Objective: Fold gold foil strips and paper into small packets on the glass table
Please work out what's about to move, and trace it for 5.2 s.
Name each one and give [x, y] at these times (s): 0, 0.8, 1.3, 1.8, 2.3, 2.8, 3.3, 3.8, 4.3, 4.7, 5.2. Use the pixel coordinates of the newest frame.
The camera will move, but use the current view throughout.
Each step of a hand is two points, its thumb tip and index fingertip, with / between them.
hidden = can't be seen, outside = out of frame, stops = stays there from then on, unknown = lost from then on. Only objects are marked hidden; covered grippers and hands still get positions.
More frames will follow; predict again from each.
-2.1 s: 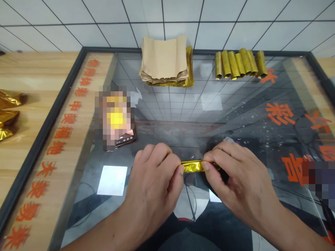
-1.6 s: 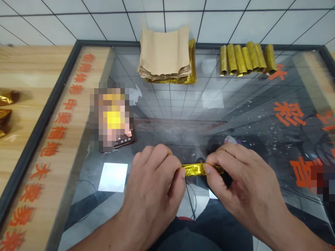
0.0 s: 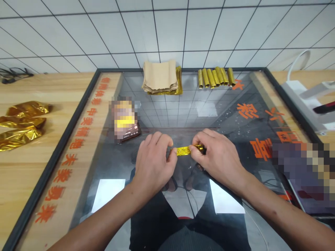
folded gold foil strip: [184, 151] [189, 149] [192, 148] [192, 148] [191, 148] [191, 149] [192, 149] [188, 150] [187, 149] [186, 151] [187, 147]
left hand: [170, 148]/[172, 150] [185, 165]/[189, 154] [193, 169]/[192, 153] [194, 168]/[193, 151] [199, 169]/[197, 151] [198, 167]/[198, 152] [199, 168]/[199, 151] [185, 180]/[181, 157] [182, 175]/[180, 157] [182, 175]/[181, 156] [178, 156]/[180, 133]
right hand: [197, 146]/[197, 149] [199, 144]/[200, 146] [202, 142]/[203, 144] [200, 143]/[200, 143] [200, 142]/[201, 143] [201, 143]/[202, 143] [199, 140]/[203, 145] [199, 141]/[202, 144] [199, 141]/[202, 143] [199, 145]/[199, 143] [199, 152]/[200, 149]

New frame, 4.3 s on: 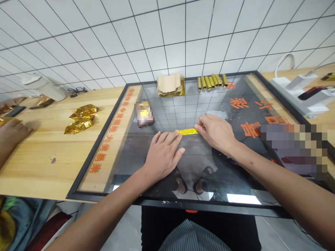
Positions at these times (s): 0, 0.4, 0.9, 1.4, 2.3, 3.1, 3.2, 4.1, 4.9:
folded gold foil strip: [188, 132] [187, 132] [188, 130] [191, 122] [189, 123] [191, 126] [192, 127] [193, 129] [195, 126]
left hand: [183, 148]/[183, 137] [183, 148]/[183, 137] [181, 136]/[182, 120] [183, 127]/[186, 126] [182, 126]/[183, 126] [188, 131]/[189, 133] [189, 131]/[189, 135] [193, 134]/[189, 140] [189, 134]/[190, 140]
right hand: [197, 126]/[200, 128] [197, 128]/[198, 128] [198, 133]/[198, 130] [200, 125]/[198, 120] [198, 124]/[199, 125] [194, 125]/[196, 126] [193, 126]/[195, 127] [196, 120]/[200, 126] [200, 116]/[203, 120]

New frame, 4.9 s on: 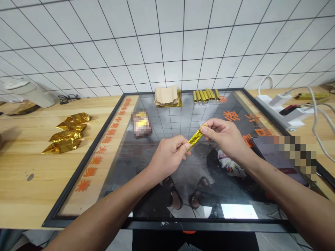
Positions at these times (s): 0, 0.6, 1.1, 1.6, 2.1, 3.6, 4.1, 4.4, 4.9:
folded gold foil strip: [195, 138] [194, 143] [194, 147] [191, 144] [189, 141] [184, 136] [184, 141] [184, 141] [192, 139]
left hand: [188, 146]/[190, 151] [195, 146]/[193, 153] [195, 146]/[192, 156] [192, 142]/[188, 154] [189, 139]/[186, 150] [190, 139]/[186, 146] [192, 138]/[184, 143] [187, 135]/[184, 141] [191, 143]/[183, 148]
right hand: [199, 128]/[202, 132] [192, 139]/[197, 139] [192, 138]/[196, 141] [191, 134]/[194, 143] [188, 141]/[193, 148] [186, 145]/[194, 153] [184, 150]/[190, 158] [186, 147]/[196, 157] [196, 131]/[200, 138]

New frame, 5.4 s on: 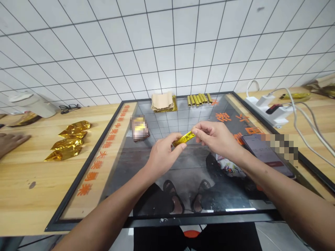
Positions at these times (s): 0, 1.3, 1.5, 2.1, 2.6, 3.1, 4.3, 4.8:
folded gold foil strip: [185, 138] [186, 135] [186, 135] [186, 143] [186, 140] [186, 139] [179, 133] [180, 138]
left hand: [185, 145]/[183, 140] [190, 142]/[193, 139] [189, 142]/[193, 137] [194, 148]/[195, 142] [193, 149]/[193, 142] [191, 146]/[194, 142] [184, 136]/[176, 130] [186, 143]/[183, 134]
right hand: [193, 130]/[193, 136] [191, 139]/[189, 125] [191, 139]/[190, 128] [191, 137]/[190, 132] [192, 138]/[189, 133] [193, 138]/[189, 135] [185, 139]/[187, 134] [187, 137]/[185, 136]

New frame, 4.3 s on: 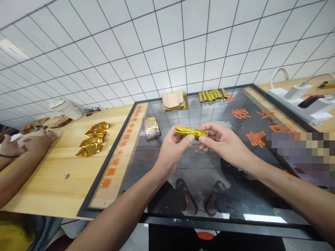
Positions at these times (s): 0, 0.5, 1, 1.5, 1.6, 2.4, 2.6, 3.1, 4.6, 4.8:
folded gold foil strip: [191, 132] [191, 138] [189, 136] [189, 135] [190, 134] [190, 133] [190, 133] [194, 139] [192, 134] [192, 134]
left hand: [196, 136]/[188, 130] [198, 143]/[195, 134] [194, 140]/[194, 133] [195, 141]/[193, 130] [195, 140]/[192, 130] [193, 138]/[187, 125] [192, 137]/[182, 125] [197, 144]/[198, 135] [185, 130]/[183, 130] [185, 130]/[182, 130]
right hand: [197, 138]/[199, 133] [199, 137]/[197, 135] [197, 140]/[196, 131] [198, 140]/[203, 137] [197, 141]/[203, 137] [200, 140]/[202, 138] [199, 141]/[201, 139] [195, 146]/[195, 139] [205, 137]/[200, 133] [206, 137]/[202, 135]

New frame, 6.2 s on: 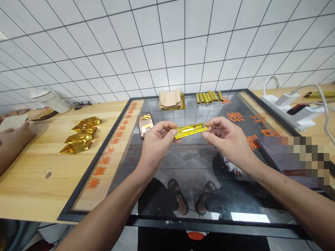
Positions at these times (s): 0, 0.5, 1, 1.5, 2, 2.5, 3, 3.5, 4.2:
folded gold foil strip: [191, 130] [192, 132] [196, 131] [196, 135] [194, 141] [193, 143] [193, 144] [195, 145] [191, 141]
left hand: [181, 130]/[177, 127] [182, 131]/[179, 129] [186, 136]/[186, 132] [190, 147]/[190, 136] [193, 146]/[191, 137] [192, 145]/[193, 142] [191, 144]/[194, 143] [191, 146]/[195, 140] [187, 140]/[190, 138]
right hand: [202, 134]/[207, 128] [201, 135]/[205, 132] [204, 131]/[208, 127] [206, 129]/[208, 129] [198, 140]/[200, 141] [198, 140]/[199, 146] [197, 139]/[200, 141] [194, 141]/[199, 142] [194, 142]/[197, 140]

